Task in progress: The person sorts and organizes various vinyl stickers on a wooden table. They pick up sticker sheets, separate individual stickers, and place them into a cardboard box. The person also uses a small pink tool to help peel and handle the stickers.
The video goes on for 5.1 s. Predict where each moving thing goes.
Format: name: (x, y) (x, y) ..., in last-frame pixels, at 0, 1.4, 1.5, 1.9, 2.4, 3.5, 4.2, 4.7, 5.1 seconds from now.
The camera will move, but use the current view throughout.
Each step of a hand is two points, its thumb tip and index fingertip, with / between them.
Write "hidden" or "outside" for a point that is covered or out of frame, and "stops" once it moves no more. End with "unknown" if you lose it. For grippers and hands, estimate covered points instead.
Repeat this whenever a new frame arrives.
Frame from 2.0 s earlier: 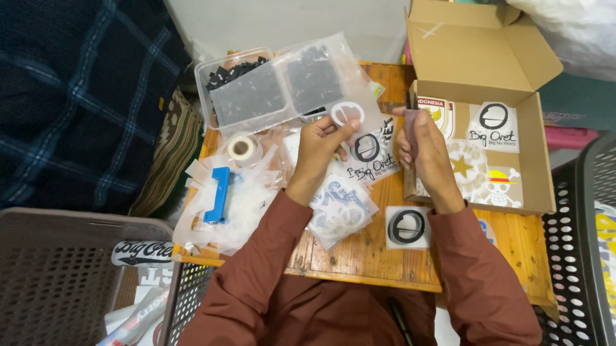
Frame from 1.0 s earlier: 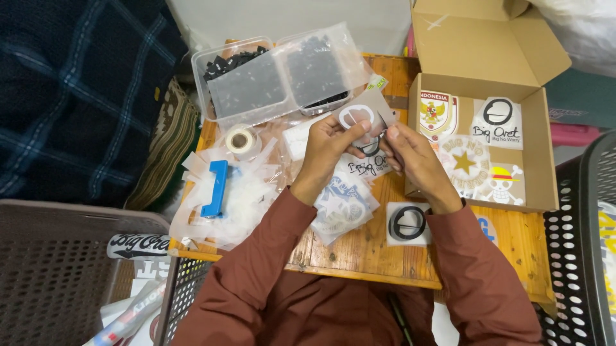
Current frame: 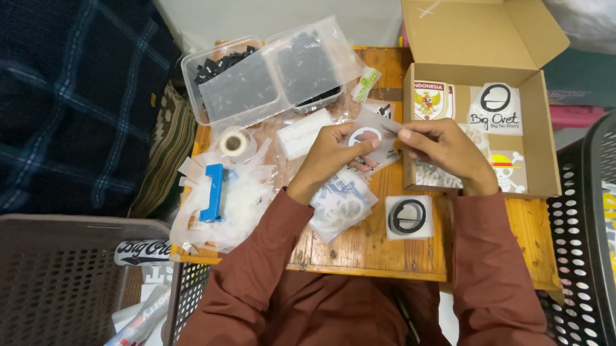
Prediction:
translucent sticker with white ring logo: (370, 137) (377, 151) (378, 152) (380, 155) (380, 157) (383, 161) (377, 148) (383, 148) (387, 154)
small pink snips: (401, 136) (406, 145) (407, 145) (404, 147) (405, 148) (398, 151) (408, 139) (432, 140) (415, 147)
left hand: (382, 144)/(378, 140) (387, 156)/(387, 156) (387, 156)/(387, 156) (389, 159)/(388, 162) (389, 161)/(389, 164) (392, 163)/(389, 168) (389, 153)/(386, 123) (378, 147)/(388, 125) (383, 153)/(393, 131)
right hand: (400, 134)/(388, 136) (410, 145)/(398, 147) (410, 147)/(399, 149) (404, 146)/(395, 154) (402, 146)/(396, 157) (394, 147)/(387, 155) (408, 138)/(400, 148) (434, 139)/(427, 141) (412, 145)/(411, 151)

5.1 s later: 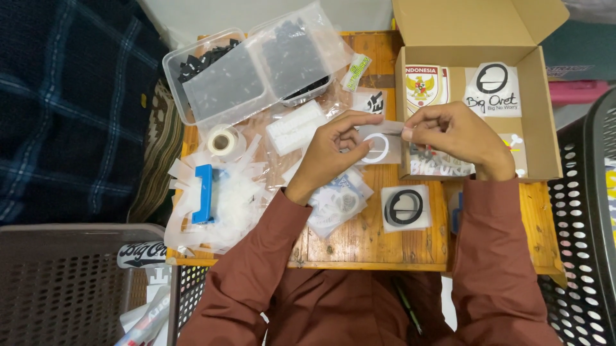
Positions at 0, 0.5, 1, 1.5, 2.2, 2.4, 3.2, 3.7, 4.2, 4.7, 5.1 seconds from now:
translucent sticker with white ring logo: (376, 145) (380, 153) (383, 160) (383, 159) (378, 153) (366, 147) (173, 228) (183, 226) (194, 201) (372, 132) (375, 120)
small pink snips: (406, 136) (398, 137) (390, 142) (390, 142) (404, 136) (408, 122) (404, 120) (404, 120) (414, 118) (432, 118) (435, 114)
left hand: (372, 144)/(381, 120) (375, 150)/(384, 121) (380, 159)/(389, 130) (383, 158)/(390, 128) (374, 154)/(380, 123) (362, 144)/(368, 119) (172, 227)/(182, 201) (179, 224)/(196, 180) (194, 207)/(182, 162) (369, 132)/(362, 89) (379, 129)/(379, 115)
right hand: (403, 134)/(402, 140) (403, 139)/(396, 136) (391, 142)/(386, 147) (391, 137)/(386, 143) (402, 135)/(392, 139) (407, 123)/(402, 126) (404, 116)/(405, 123) (403, 117)/(404, 125) (394, 124)/(397, 127) (394, 133)/(422, 122) (394, 123)/(420, 116)

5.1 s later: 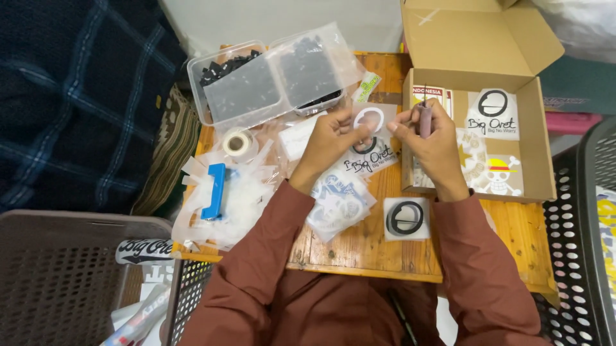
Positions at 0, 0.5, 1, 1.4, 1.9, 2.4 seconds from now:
translucent sticker with white ring logo: (372, 120) (344, 105) (334, 102) (346, 112) stops
small pink snips: (425, 118) (396, 137) (368, 149) (371, 147) stops
left hand: (374, 128)/(375, 116) (355, 111)/(354, 110) (345, 107)/(340, 91) (359, 117)/(352, 94) stops
right hand: (389, 124)/(412, 119) (394, 121)/(383, 127) (369, 133)/(353, 135) (374, 127)/(358, 132) (375, 129)/(361, 133) (376, 128)/(364, 135)

